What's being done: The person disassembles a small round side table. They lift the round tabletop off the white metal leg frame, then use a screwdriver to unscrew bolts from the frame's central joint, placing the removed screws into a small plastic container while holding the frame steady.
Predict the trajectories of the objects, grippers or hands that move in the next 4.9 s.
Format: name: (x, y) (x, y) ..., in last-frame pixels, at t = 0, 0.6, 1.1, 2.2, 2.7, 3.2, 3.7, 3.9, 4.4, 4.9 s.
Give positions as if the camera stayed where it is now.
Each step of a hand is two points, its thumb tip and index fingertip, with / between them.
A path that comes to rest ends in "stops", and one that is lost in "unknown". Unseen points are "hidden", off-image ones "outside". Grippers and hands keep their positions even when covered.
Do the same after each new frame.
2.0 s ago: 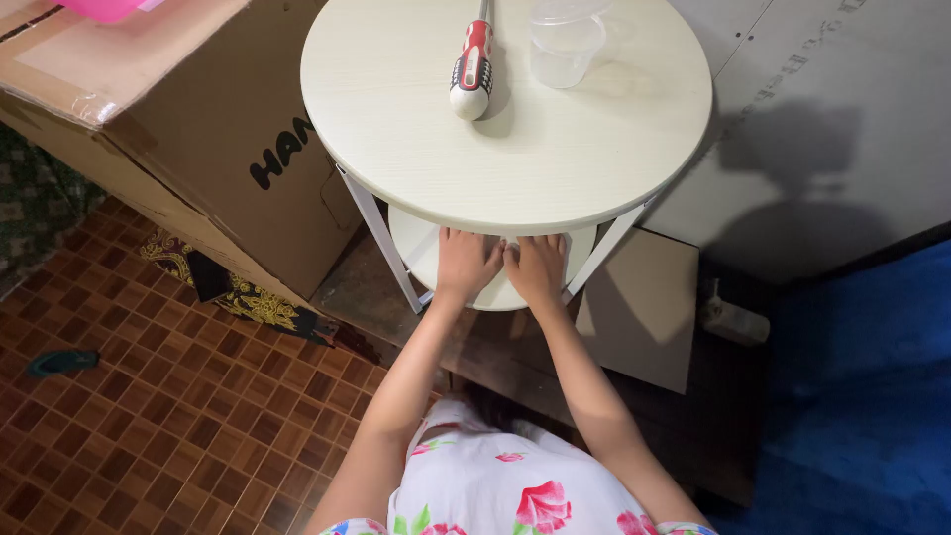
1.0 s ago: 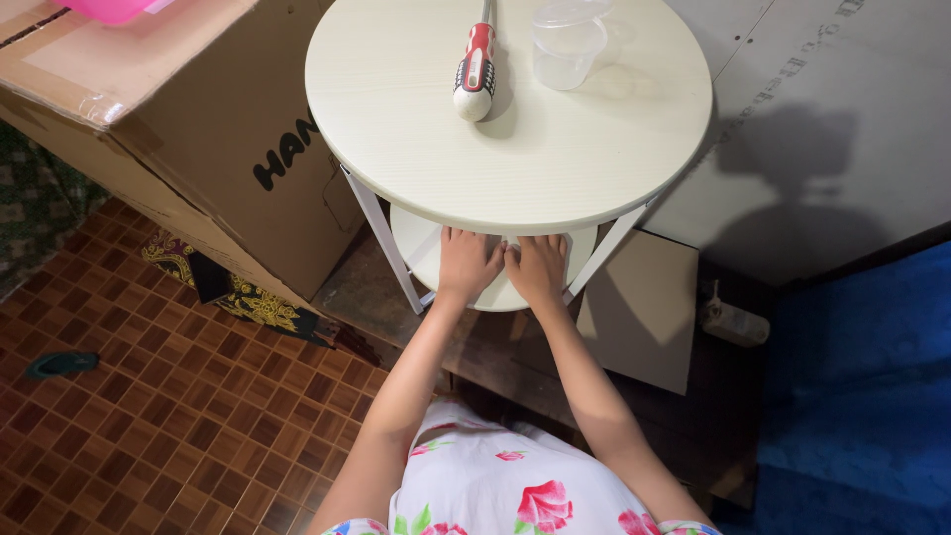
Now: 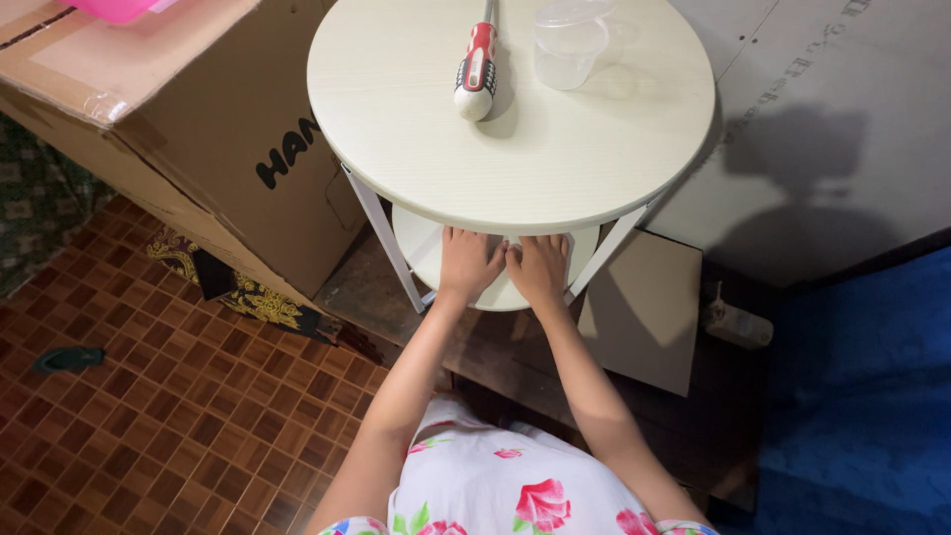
small clear plastic container: (569, 49) (569, 49) (569, 49) (577, 52) (698, 75) (674, 387) (722, 353) (677, 335) (652, 282) (647, 283)
left hand: (504, 247)/(493, 220) (505, 247)/(492, 220) (505, 255)/(497, 222) (506, 269)/(514, 240) (499, 265)/(509, 239) (497, 252)/(493, 235) (508, 267)/(507, 237) (510, 273)/(504, 245) (479, 300)/(481, 275) (437, 278)/(442, 281)
right hand: (513, 250)/(519, 235) (514, 251)/(518, 231) (521, 259)/(507, 254) (557, 76)/outside (694, 109)/(735, 57) (675, 394)/(689, 388) (696, 369)/(708, 370) (658, 353)/(667, 352) (633, 299)/(640, 292) (641, 340)/(649, 324)

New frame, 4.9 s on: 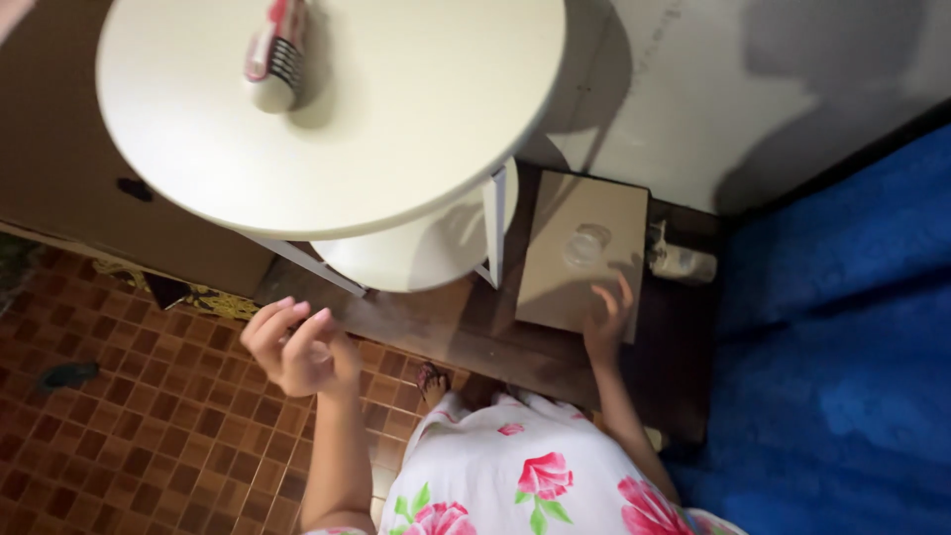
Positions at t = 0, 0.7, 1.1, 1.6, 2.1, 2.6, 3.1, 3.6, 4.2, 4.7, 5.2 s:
screwdriver with stars-and-stripes handle: (279, 45) (306, 19) (302, 31) (555, 358) (608, 314) (608, 274) (596, 260) (599, 264) (595, 258) stops
large round cream tabletop: (330, 74) (330, 74) (330, 74) (330, 74) (330, 74) (330, 74) (330, 74) (330, 74) (330, 74) (354, 114) (365, 112)
left hand: (321, 308)/(324, 312) (336, 78)/(309, 21) (309, 61)/(302, 19) (491, 391)/(523, 352) (578, 363)/(590, 314) (511, 362)/(519, 343) (467, 369)/(470, 347) (389, 341)/(392, 323) (164, 320)/(149, 284) (21, 99)/(138, 75) (130, 127)/(124, 55)
right hand: (591, 306)/(595, 289) (592, 314)/(594, 303) (599, 313)/(600, 304) (620, 333)/(618, 323) (589, 331)/(584, 321) (596, 284)/(606, 289) (588, 275)/(596, 271) (593, 276)/(608, 266) (594, 222)/(597, 201) (582, 92)/(543, 73) (591, 117)/(561, 78)

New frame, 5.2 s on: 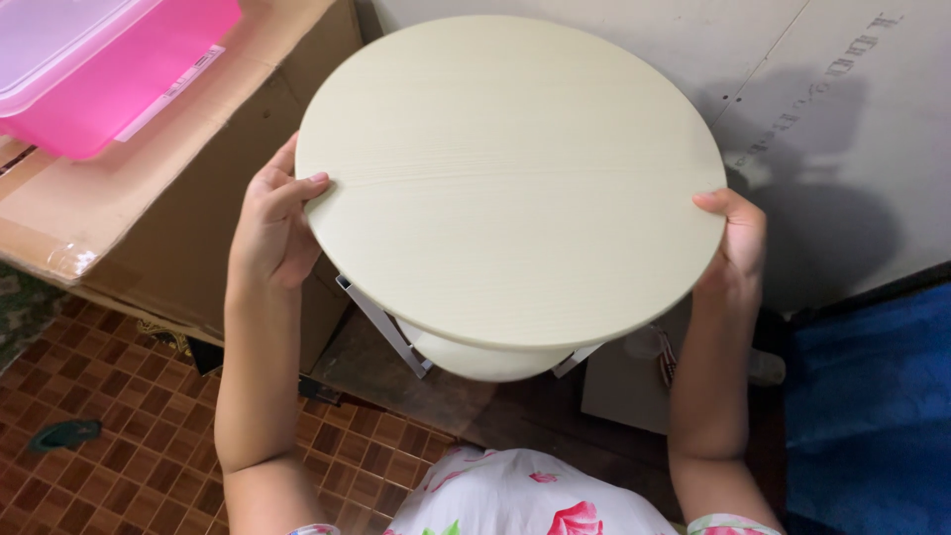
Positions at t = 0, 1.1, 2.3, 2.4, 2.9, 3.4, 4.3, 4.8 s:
large round cream tabletop: (510, 180) (889, 414) (848, 374) (849, 372) (863, 368) (907, 374) (905, 364) (904, 373)
left hand: (327, 179)/(325, 121) (610, 383)/(598, 303) (791, 281)/(765, 287) (791, 279)/(767, 286) (794, 282)/(757, 279) (748, 383)/(758, 366) (626, 380)/(636, 370) (581, 374)/(588, 361)
right hand: (706, 198)/(672, 162) outside (899, 458)/(914, 479) (900, 449)/(916, 466) (931, 431)/outside (944, 448)/outside (941, 442)/outside outside

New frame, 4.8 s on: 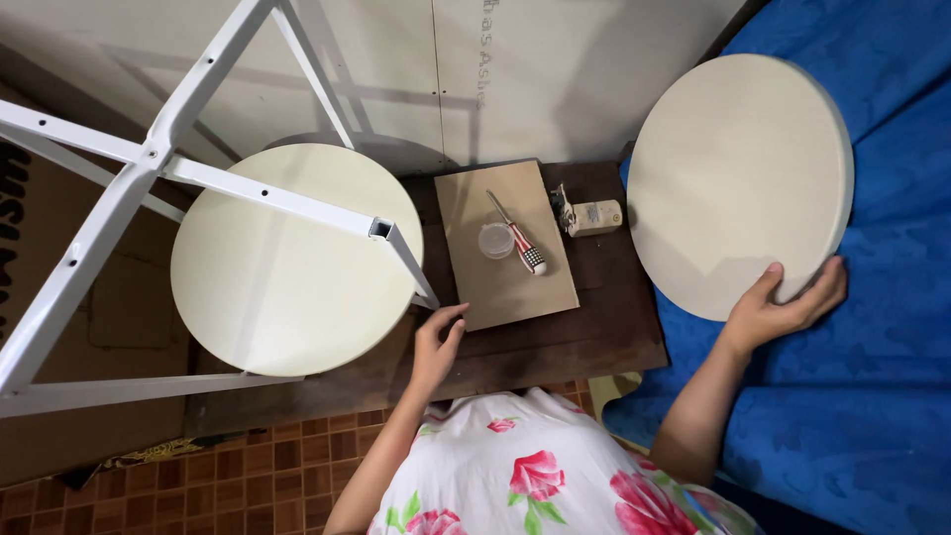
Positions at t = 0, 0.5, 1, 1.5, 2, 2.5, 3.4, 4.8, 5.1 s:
large round cream tabletop: (739, 187) (760, 192) (733, 202) stops
small round cream shelf board: (297, 260) (297, 260) (297, 260) (297, 260) (308, 252) (271, 237) (193, 253) (616, 377) (741, 284)
left hand: (462, 322)/(466, 306) (444, 334)/(448, 319) (377, 360)/(383, 353) (222, 383)/(157, 377) (216, 367)/(226, 339) (220, 365)/(240, 351) (232, 362)/(247, 341) (95, 398)/(89, 369) (144, 428)/(77, 444)
right hand: (777, 260)/(838, 256) (802, 283)/(863, 275) (603, 283)/(597, 278) (430, 331)/(415, 327) (392, 298)/(397, 281) (375, 284)/(394, 255) (392, 301)/(404, 295) (723, 436)/(739, 414) (782, 347)/(807, 344)

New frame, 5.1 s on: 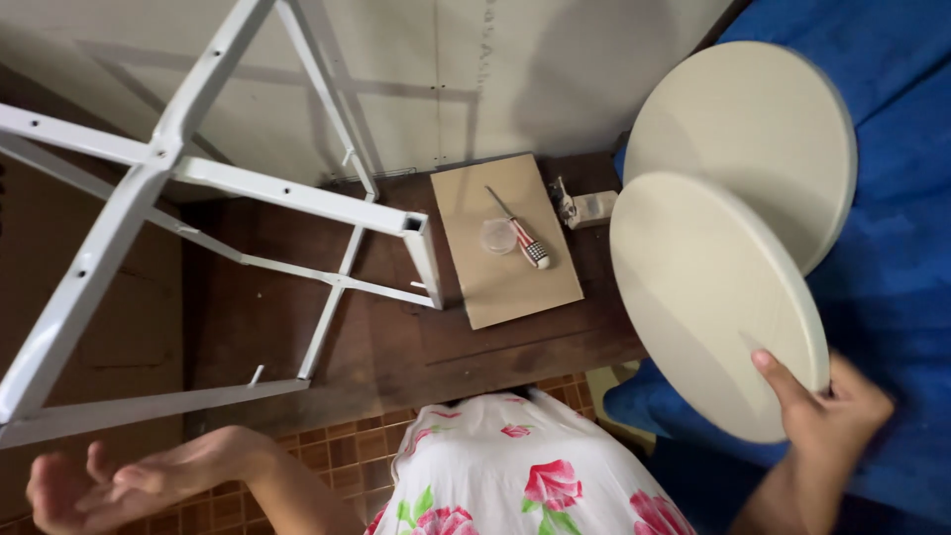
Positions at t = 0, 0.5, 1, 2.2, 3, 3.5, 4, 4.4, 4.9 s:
screwdriver with stars-and-stripes handle: (522, 233) (522, 233) (522, 233) (522, 233) (522, 233) (522, 233) (536, 257) (600, 191) outside
small round cream shelf board: (718, 305) (720, 189) (677, 175) (693, 185) (671, 178) stops
left hand: (125, 466)/(53, 486) (296, 393)/(247, 402) (387, 320)/(358, 306) (367, 332)/(350, 314) (149, 482)/(122, 502) (88, 460)/(37, 436) (68, 385)/(15, 372) (173, 264)/(18, 201) (215, 143)/(186, 109)
right hand: (763, 355)/(785, 351) (739, 246)/(758, 246) (696, 217)/(715, 207) (716, 236)/(708, 221) (672, 275)/(680, 249) (524, 271)/(528, 246) (535, 253)/(544, 235) (630, 214)/(660, 207) outside

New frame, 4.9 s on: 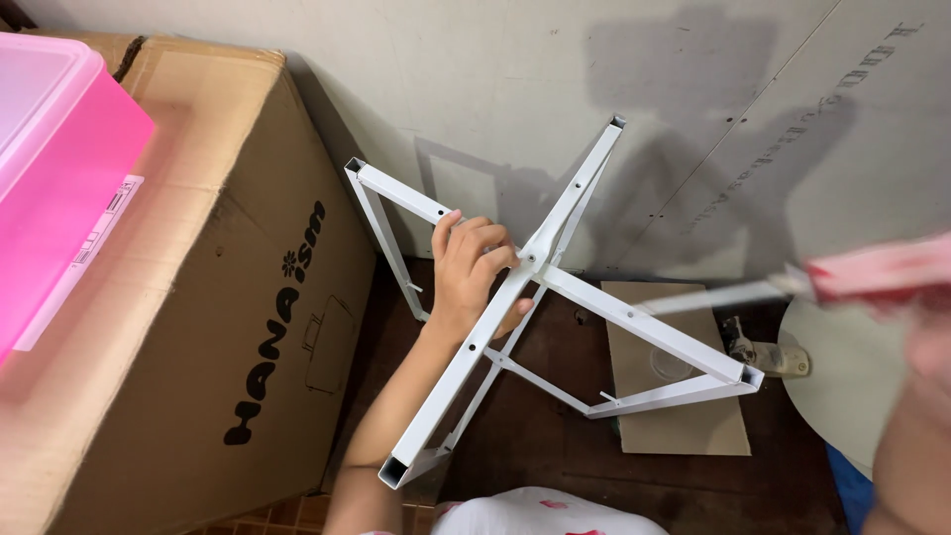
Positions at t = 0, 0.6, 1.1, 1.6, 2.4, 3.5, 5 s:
screwdriver with stars-and-stripes handle: (847, 279) (658, 115) (648, 102) (660, 104) (661, 101) (580, 119) (578, 136)
left hand: (543, 295)/(513, 251) (524, 279)/(505, 244) (530, 280)/(507, 243) (537, 283)/(512, 244) (537, 287)/(513, 245) (531, 293)/(509, 254) (548, 220)/(549, 209)
right hand: (936, 261)/outside (726, 106)/(775, 23) (713, 78)/(747, 11) (721, 63)/(741, 22) (728, 69)/(744, 8) outside/(649, 62) (568, 111)/(586, 83)

